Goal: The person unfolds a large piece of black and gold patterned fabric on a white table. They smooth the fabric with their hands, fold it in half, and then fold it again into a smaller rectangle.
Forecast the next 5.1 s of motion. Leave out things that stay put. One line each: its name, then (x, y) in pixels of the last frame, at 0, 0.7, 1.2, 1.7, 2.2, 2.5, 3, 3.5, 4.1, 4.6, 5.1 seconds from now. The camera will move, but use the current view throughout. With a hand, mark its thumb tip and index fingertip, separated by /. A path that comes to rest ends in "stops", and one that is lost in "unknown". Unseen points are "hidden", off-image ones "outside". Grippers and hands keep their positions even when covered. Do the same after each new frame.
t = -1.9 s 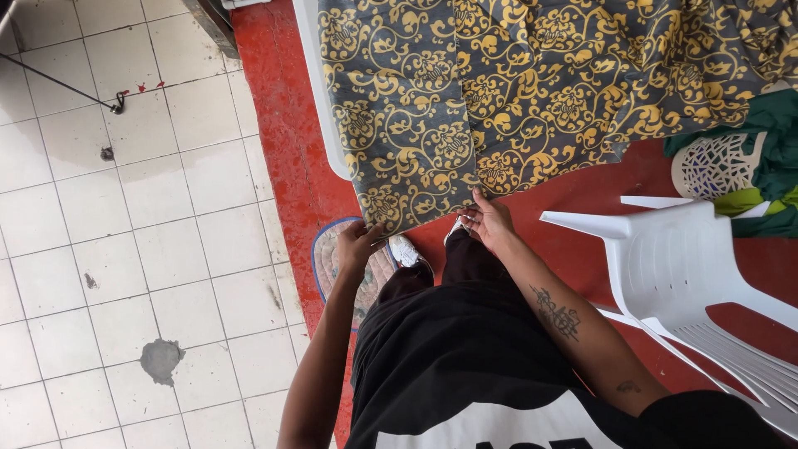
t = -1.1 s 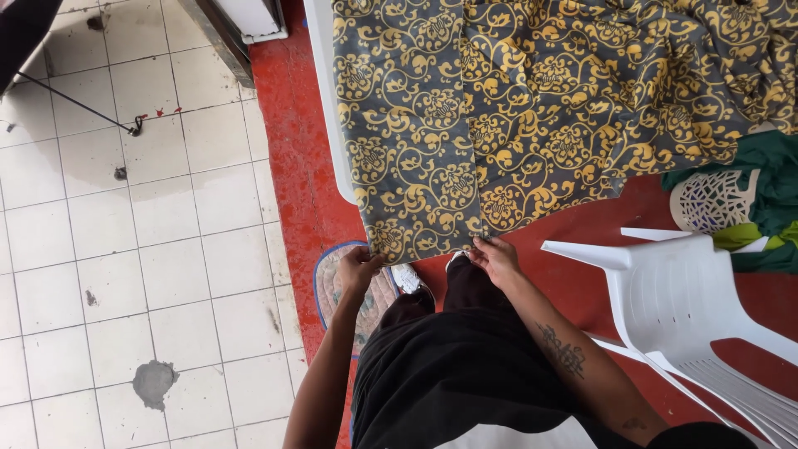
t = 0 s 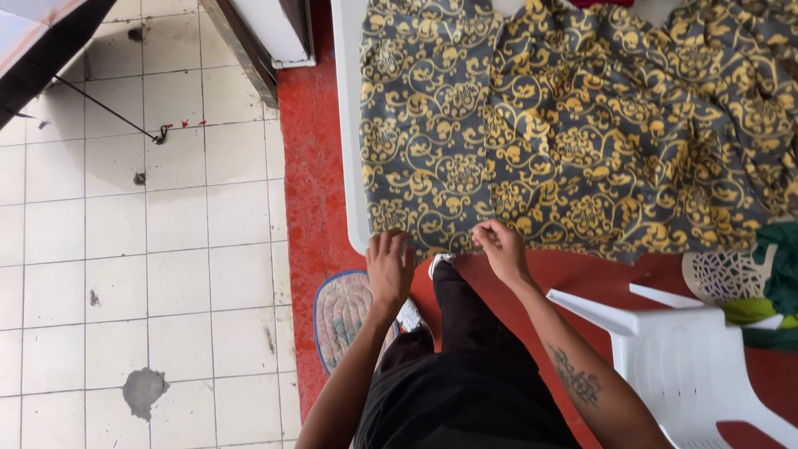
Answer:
black and gold patterned fabric: (571, 131) (572, 125) (572, 125) (560, 115) (533, 106) (542, 112) (549, 133) (542, 119) (537, 123) (537, 113) (541, 98)
left hand: (410, 249)/(409, 237) (433, 99)/(418, 74) (431, 80)/(415, 55) (357, 120)/(348, 120) (357, 119)/(360, 131) (357, 84)/(353, 102) outside outside (480, 22)/outside stops
right hand: (476, 230)/(473, 231) outside outside outside outside outside (500, 14)/(500, 6) outside outside outside outside

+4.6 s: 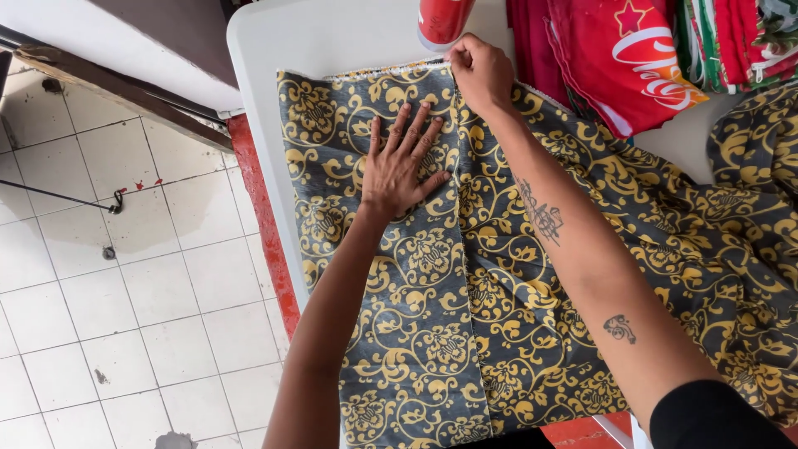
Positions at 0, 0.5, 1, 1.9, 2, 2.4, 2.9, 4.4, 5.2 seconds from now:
left hand: (452, 173)/(440, 117) (449, 171)/(435, 116) (404, 151)/(393, 114) (353, 139)/(314, 103) (352, 138)/(313, 103) (289, 127)/(266, 88) (303, 117)/(270, 83) (399, 250)/(367, 206) (401, 249)/(367, 203)
right hand: (450, 51)/(453, 62) (436, 79)/(438, 71) (407, 114)/(413, 69) (373, 131)/(387, 82) (372, 122)/(391, 72) (371, 120)/(390, 67) (369, 121)/(389, 66) (361, 190)/(365, 150) (410, 239)/(424, 191)

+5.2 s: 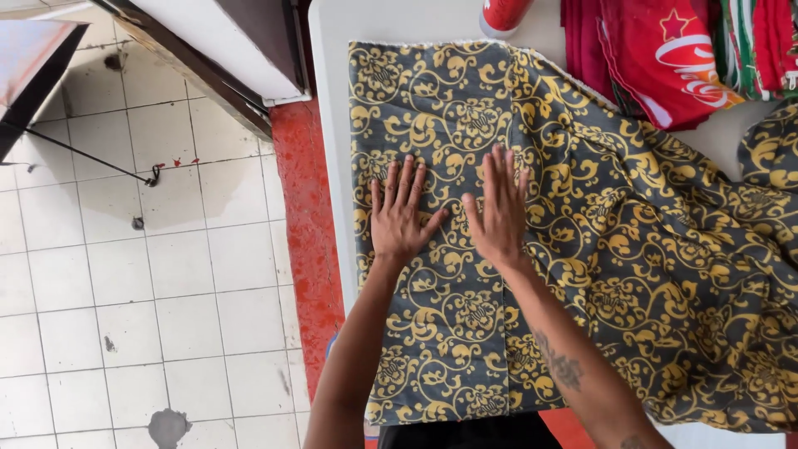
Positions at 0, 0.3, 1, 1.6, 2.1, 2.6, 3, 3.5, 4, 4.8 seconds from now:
left hand: (448, 207)/(422, 161) (447, 205)/(422, 160) (421, 194)/(413, 159) (439, 251)/(429, 218) (406, 247)/(385, 214) (415, 271)/(399, 239) (435, 294)/(406, 253) (428, 292)/(405, 254) (437, 295)/(406, 254) (440, 294)/(412, 256)
right hand: (462, 192)/(480, 152) (439, 222)/(448, 188) (427, 239)/(442, 197) (434, 240)/(441, 198) (427, 238)/(441, 198) (427, 238)/(440, 199) (428, 239)/(442, 199) (386, 306)/(399, 261) (439, 306)/(452, 259) (441, 339)/(456, 300)

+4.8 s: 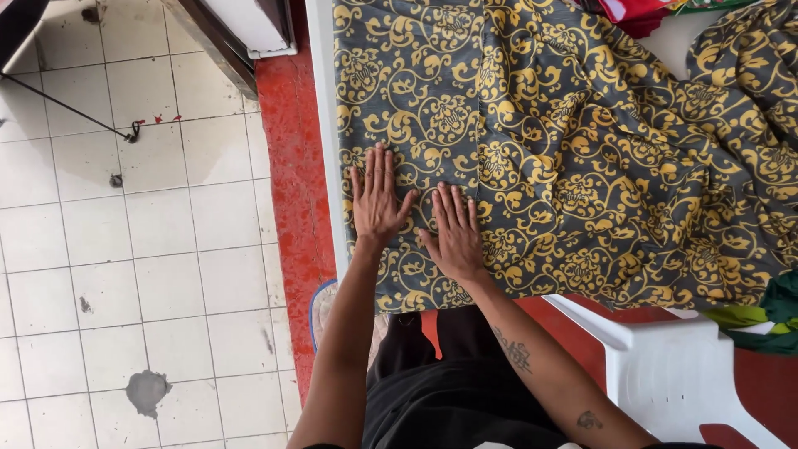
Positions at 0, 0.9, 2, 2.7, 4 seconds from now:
black and gold patterned fabric: (555, 140) (555, 140) (555, 140) (555, 140) (586, 162)
left hand: (418, 189)/(392, 152) (408, 240)/(387, 208) (415, 270)/(397, 235) (419, 269)/(397, 234) (384, 336)/(376, 328)
right hand: (419, 230)/(433, 191) (416, 231)/(430, 193) (417, 268)/(427, 230) (432, 277)/(434, 244) (522, 384)/(514, 376)

